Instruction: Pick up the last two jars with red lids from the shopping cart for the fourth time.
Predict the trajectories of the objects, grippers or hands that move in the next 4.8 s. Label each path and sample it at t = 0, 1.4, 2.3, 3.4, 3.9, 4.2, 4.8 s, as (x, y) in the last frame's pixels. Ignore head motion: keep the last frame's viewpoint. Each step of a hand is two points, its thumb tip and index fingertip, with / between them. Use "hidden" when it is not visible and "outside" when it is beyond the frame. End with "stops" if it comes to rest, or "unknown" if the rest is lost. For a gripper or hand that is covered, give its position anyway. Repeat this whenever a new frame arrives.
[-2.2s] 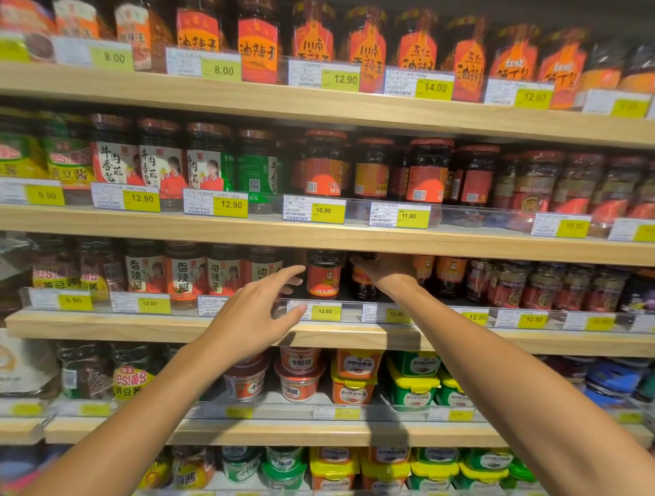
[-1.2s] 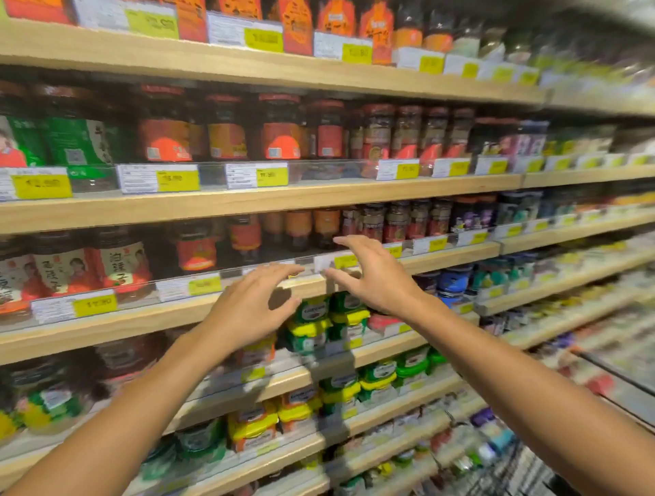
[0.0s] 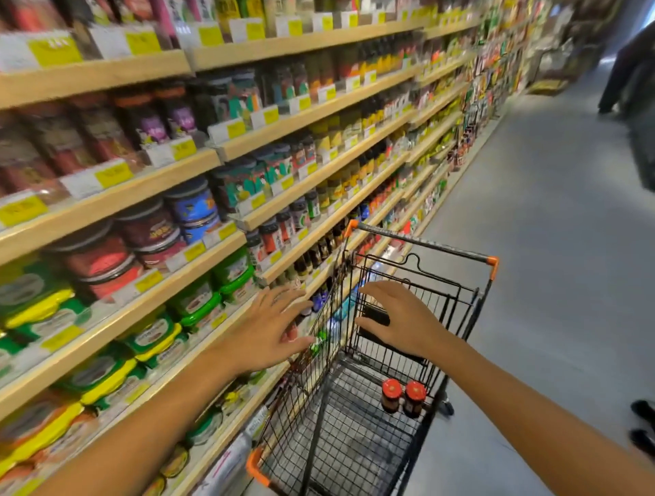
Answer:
red-lidded chili sauce jar: (391, 396) (391, 396) (393, 393) (355, 367) (341, 347) (317, 322) (255, 302)
red-lidded chili sauce jar: (413, 399) (413, 399) (413, 399) (418, 398) (387, 366) (367, 324) (331, 294)
left hand: (314, 335)/(314, 301) (384, 389)/(387, 365) (395, 408)/(395, 387) (362, 381)/(358, 359) (348, 361)/(343, 339) (326, 339)/(318, 311) (271, 322)/(257, 286)
right hand: (356, 319)/(361, 289) (401, 368)/(418, 349) (392, 380)/(415, 367) (400, 392)/(422, 395) (371, 370)/(390, 360) (351, 335)/(368, 314) (305, 312)/(329, 280)

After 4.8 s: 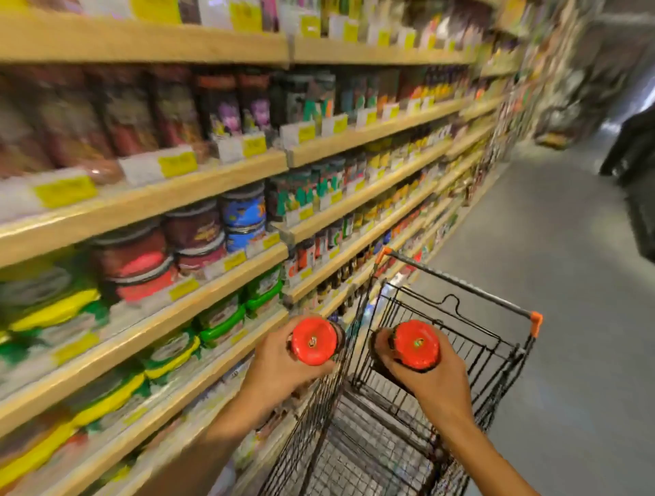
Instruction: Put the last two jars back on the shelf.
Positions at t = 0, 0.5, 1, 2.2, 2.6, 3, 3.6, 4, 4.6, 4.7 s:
red-lidded chili sauce jar: (316, 341) (221, 414) outside hidden outside outside outside outside outside outside
red-lidded chili sauce jar: (410, 346) (370, 368) (180, 419) outside outside outside outside outside outside outside
left hand: (335, 370)/(320, 320) (263, 444)/(219, 373) outside unknown
right hand: (380, 365)/(408, 328) (343, 402)/(370, 328) (137, 480)/(186, 369) outside outside outside outside outside outside outside

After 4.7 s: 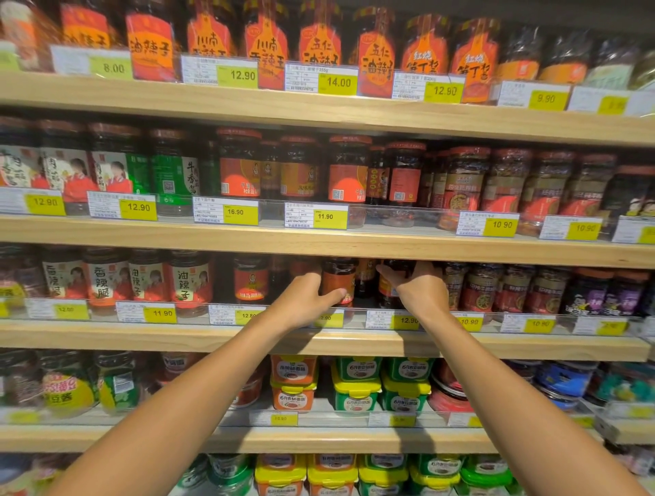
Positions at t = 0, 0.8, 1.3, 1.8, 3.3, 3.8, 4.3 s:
left hand: (344, 291)/(326, 302) (319, 301)/(317, 271) (249, 230)/(239, 199) (250, 184)/(225, 157) (235, 171)/(209, 160) (340, 194)/(335, 158) (356, 190)/(320, 191)
right hand: (379, 263)/(409, 271) (378, 300)/(404, 291) (339, 257)/(354, 216) (269, 194)/(301, 161) (265, 186)/(299, 142) (382, 196)/(391, 158) (402, 187)/(432, 181)

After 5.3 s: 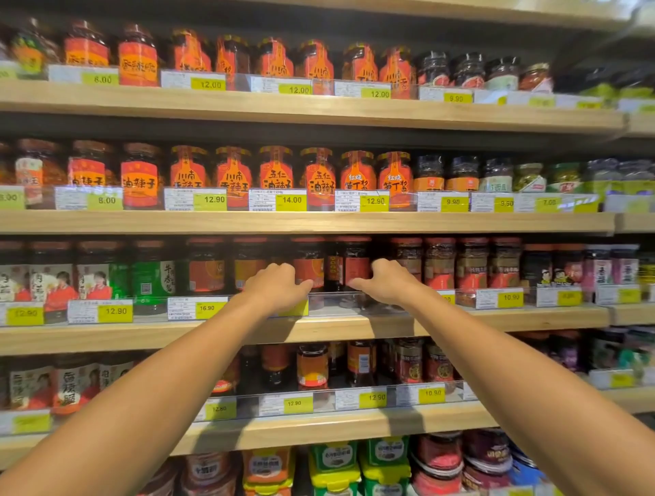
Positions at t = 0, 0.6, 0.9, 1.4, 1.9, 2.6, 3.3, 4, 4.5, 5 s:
left hand: (312, 282)/(290, 295) (206, 381)/(212, 358) (195, 403)/(189, 376) (218, 379)/(188, 363) (225, 377)/(199, 380) (209, 377)/(191, 386) (216, 390)/(204, 353) (317, 385)/(291, 375) (321, 373)/(299, 382) (313, 375)/(300, 387)
right hand: (347, 279)/(370, 287) (314, 341)/(311, 311) (266, 405)/(269, 368) (245, 389)/(271, 370) (250, 369)/(265, 378) (259, 376)/(267, 381) (249, 398)/(281, 360) (358, 381)/(382, 362) (360, 372)/(377, 379) (360, 373)/(379, 385)

